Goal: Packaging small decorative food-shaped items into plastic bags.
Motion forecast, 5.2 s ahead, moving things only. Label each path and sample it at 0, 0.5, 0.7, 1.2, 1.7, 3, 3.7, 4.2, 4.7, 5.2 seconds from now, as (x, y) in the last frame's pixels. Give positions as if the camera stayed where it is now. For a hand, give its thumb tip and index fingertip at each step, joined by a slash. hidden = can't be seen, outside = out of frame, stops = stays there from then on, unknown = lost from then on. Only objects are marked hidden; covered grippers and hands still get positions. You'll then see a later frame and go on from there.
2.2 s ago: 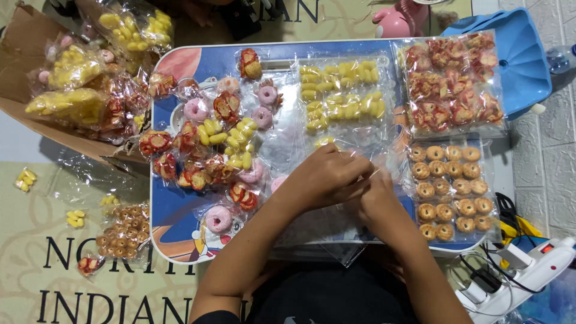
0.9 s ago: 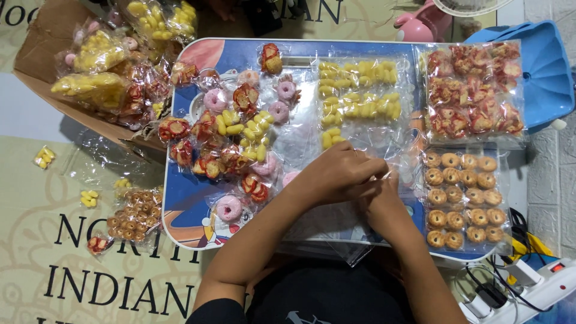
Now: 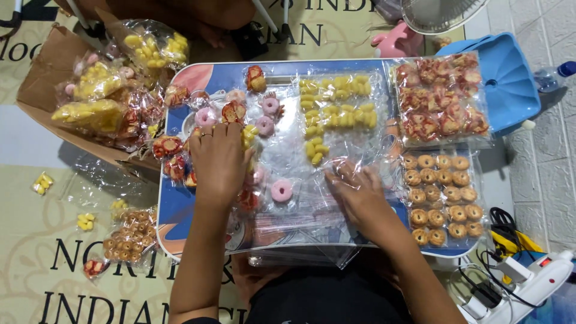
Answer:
small packet of yellow pieces: (248, 135) (253, 137) (258, 135) (315, 98) (342, 127) (360, 195) (354, 178) (353, 160) (353, 155) (358, 150)
left hand: (251, 152)/(237, 133) (256, 151)/(239, 133) (261, 152)/(244, 128) (308, 122)/(312, 96) (334, 139)/(338, 122) (334, 192)/(333, 179) (309, 154)/(328, 131) (302, 158)/(319, 129) (307, 157)/(317, 130) (311, 158)/(317, 131)
right hand: (343, 201)/(329, 181) outside/(407, 315) unknown

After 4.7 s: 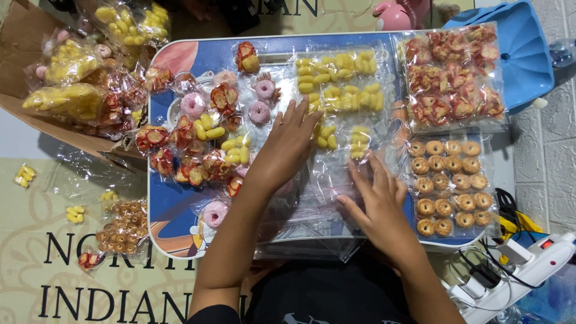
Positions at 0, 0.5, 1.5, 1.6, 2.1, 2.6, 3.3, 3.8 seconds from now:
small packet of yellow pieces: (359, 142) (365, 137) (366, 137) (366, 137) (352, 141) (342, 139) (334, 136) (335, 133)
left hand: (309, 146)/(320, 116) (313, 147)/(320, 116) (316, 146)/(320, 115) (316, 147)/(320, 116) (317, 146)/(321, 117) (317, 145)/(321, 116) (319, 149)/(338, 126) (318, 148)/(334, 130)
right hand: (340, 199)/(351, 163) (326, 199)/(337, 163) (324, 204)/(336, 167) (331, 196)/(347, 159) (328, 197)/(341, 158) (329, 199)/(340, 160) (331, 183)/(337, 148) (336, 185)/(340, 150)

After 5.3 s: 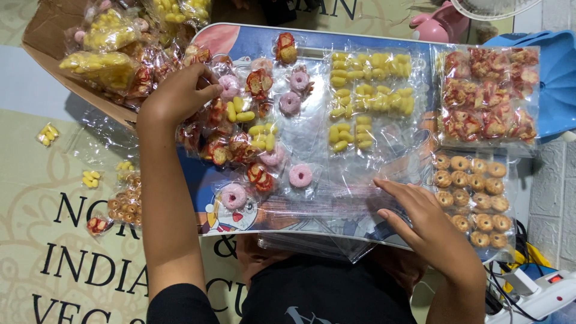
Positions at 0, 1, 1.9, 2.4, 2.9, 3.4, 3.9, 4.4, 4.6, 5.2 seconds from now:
small packet of yellow pieces: (239, 111) (239, 111) (241, 111) (230, 100) (337, 127) (402, 150) (395, 143) (392, 150) (399, 145) (391, 132)
left hand: (220, 88)/(216, 91) (224, 97)/(211, 99) (232, 91)/(221, 109) (219, 83)/(218, 90) (314, 110)/(314, 111) (405, 166)/(400, 130) (403, 155)/(394, 144) (394, 151)/(390, 134) (390, 152)/(380, 130) (380, 135)/(382, 119)
right hand: (382, 215)/(374, 182) (382, 216)/(375, 182) (385, 213)/(377, 181) (390, 213)/(382, 182) (396, 190)/(393, 155) (409, 166)/(419, 153) (408, 157)/(422, 145) (411, 156)/(422, 140) (421, 152)/(432, 149) (395, 162)/(405, 154)

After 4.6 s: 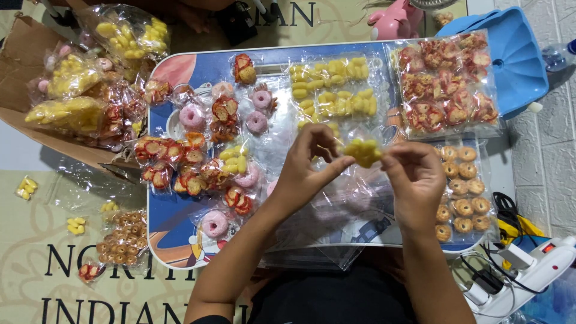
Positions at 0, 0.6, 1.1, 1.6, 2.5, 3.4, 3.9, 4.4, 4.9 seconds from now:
small packet of yellow pieces: (363, 151) (353, 140) (355, 153) (354, 160) (374, 148) (357, 191) (362, 172) (357, 144) (344, 136)
left hand: (352, 161)/(338, 141) (339, 147)/(340, 129) (345, 156)/(344, 144) (349, 155)/(347, 146) (358, 178)/(345, 144) (351, 180)/(347, 176) (352, 180)/(347, 175) (339, 160)/(343, 147) (301, 148)/(319, 114)
right hand: (384, 156)/(394, 150) (359, 171)/(367, 161) (365, 163)/(376, 145) (368, 158)/(373, 151) (390, 158)/(403, 148) (377, 205)/(369, 190) (348, 225)/(352, 179) (345, 189)/(348, 151) (348, 183)/(337, 144)

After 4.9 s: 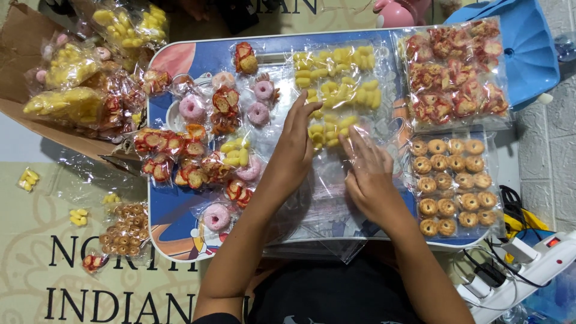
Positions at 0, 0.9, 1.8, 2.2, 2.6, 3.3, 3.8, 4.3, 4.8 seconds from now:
left hand: (303, 139)/(322, 104) (325, 148)/(337, 129) stops

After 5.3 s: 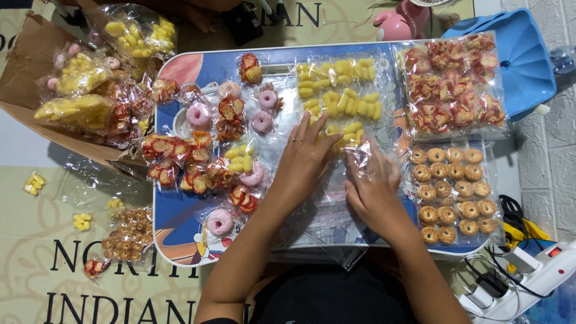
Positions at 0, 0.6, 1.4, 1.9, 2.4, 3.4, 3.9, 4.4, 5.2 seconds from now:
small packet of yellow pieces: (240, 159) (240, 159) (240, 159) (244, 160) (252, 152) (360, 139) (355, 142) stops
left hand: (329, 156)/(340, 139) (328, 155)/(339, 138) (252, 169)/(241, 139) (247, 177)/(241, 145) (248, 165)/(248, 147) (358, 153)/(353, 132) (346, 144)/(344, 133) (345, 143)/(343, 132) (351, 149)/(349, 137)
right hand: (346, 183)/(347, 147) (338, 208)/(339, 171) (338, 212)/(335, 179) (339, 212)/(335, 180) (340, 215)/(334, 179) (375, 154)/(392, 126) (367, 154)/(379, 132) (373, 150)/(382, 131) (382, 149)/(387, 141)

